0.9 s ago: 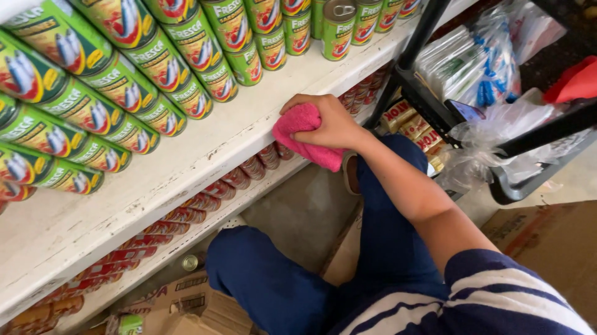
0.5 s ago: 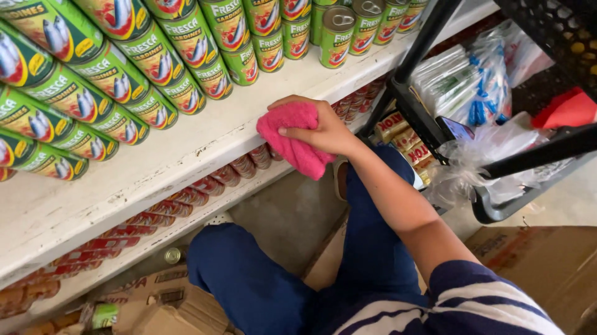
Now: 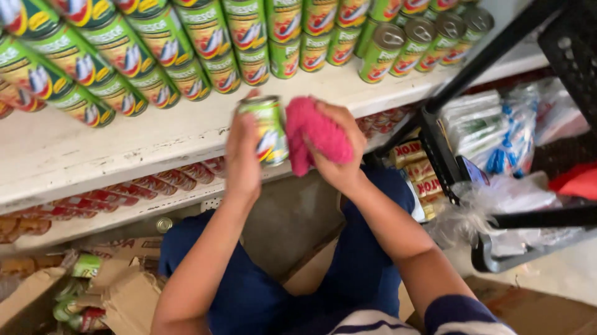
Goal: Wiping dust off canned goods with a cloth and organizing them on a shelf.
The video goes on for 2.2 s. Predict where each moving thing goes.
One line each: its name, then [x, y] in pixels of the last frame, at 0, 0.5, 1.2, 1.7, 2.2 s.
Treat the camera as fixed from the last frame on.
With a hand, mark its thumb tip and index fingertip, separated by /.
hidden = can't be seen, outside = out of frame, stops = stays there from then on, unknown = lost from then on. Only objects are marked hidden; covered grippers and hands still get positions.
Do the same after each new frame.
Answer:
pink cloth: [315, 133] [329, 122] [290, 173] [318, 156] [315, 142]
green Fresca sardine can: [265, 131] [289, 134] [267, 127] [285, 136] [278, 134]
left hand: [247, 114]/[255, 91] [269, 110]/[292, 98] [243, 105]/[272, 105] [265, 107]/[292, 108] [250, 103]/[288, 97]
right hand: [307, 130]/[332, 97] [322, 116]/[333, 98] [288, 170]/[290, 160] [310, 151]/[322, 139] [305, 140]/[318, 123]

